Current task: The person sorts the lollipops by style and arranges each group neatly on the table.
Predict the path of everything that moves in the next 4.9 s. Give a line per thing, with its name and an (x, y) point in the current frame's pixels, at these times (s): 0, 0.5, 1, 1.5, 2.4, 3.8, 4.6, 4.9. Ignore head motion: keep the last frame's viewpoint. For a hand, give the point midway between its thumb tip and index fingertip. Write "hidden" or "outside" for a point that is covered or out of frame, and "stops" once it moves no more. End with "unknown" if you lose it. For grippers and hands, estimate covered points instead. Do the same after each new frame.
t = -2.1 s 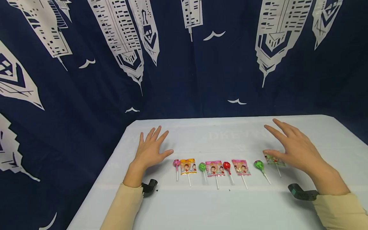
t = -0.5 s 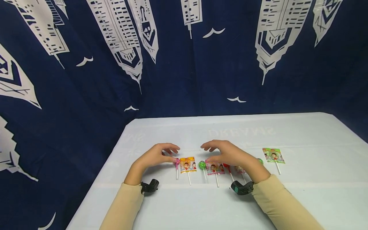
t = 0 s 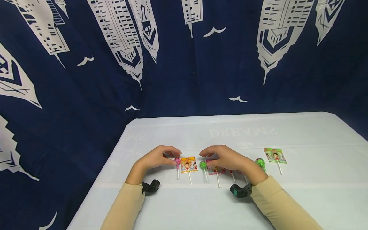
pink round lollipop: (178, 163) (178, 163) (178, 162) (177, 162) (176, 155) (184, 138) stops
left hand: (183, 159) (183, 160) (182, 161) (182, 161) (180, 155) (188, 137) stops

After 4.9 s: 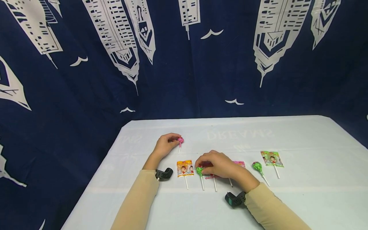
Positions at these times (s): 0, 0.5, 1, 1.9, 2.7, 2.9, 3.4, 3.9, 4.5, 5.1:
green round lollipop: (200, 171) (199, 170) (200, 158) (193, 141) (188, 141) stops
right hand: (202, 170) (203, 168) (204, 156) (196, 140) (192, 139) (191, 139) (190, 138) (190, 138) (193, 134) (214, 137)

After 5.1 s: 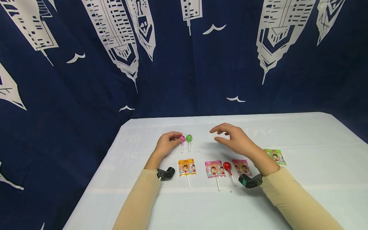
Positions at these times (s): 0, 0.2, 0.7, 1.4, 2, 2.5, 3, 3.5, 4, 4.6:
red round lollipop: (227, 167) (227, 167) (227, 167) (227, 166) (228, 167) (228, 166) (226, 156) (218, 140) (211, 137) (201, 137)
right hand: (217, 136) (224, 144) (232, 158) (230, 163) (230, 165) (231, 165) (229, 155) (221, 139) (214, 136) (204, 137)

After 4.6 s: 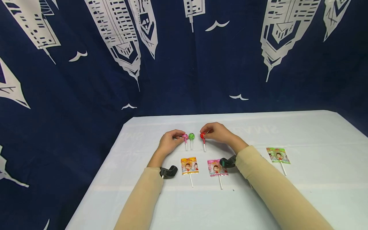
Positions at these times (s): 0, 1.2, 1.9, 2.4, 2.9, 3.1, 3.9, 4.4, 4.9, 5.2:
right hand: (206, 135) (201, 135) (202, 135) (203, 133) (211, 135) (218, 137) (248, 150) (262, 155) (265, 159) (264, 161)

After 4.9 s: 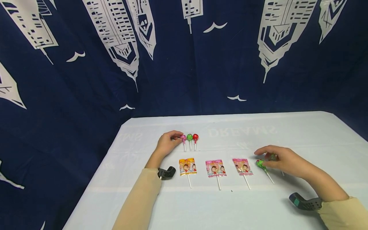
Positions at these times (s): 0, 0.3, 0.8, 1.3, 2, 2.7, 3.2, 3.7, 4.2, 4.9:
green round lollipop: (261, 164) (261, 164) (261, 164) (260, 164) (257, 162) (246, 149) (233, 138) (218, 135) (208, 135) (204, 138)
right hand: (262, 159) (262, 162) (261, 163) (260, 163) (259, 160) (249, 147) (236, 137) (221, 133) (211, 133) (207, 135)

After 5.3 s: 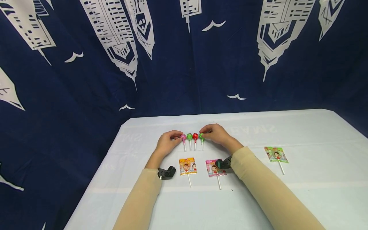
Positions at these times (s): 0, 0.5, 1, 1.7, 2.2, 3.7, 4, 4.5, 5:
flat lollipop in orange packet: (188, 166) (188, 166) (188, 166) (188, 166) (188, 166) (188, 166) (188, 165) (186, 164) (181, 162)
left hand: (186, 136) (186, 136) (186, 136) (184, 134) (183, 135) (189, 166) (189, 166) (188, 165) (182, 162)
right hand: (205, 134) (205, 134) (205, 134) (208, 133) (216, 142) (221, 168) stops

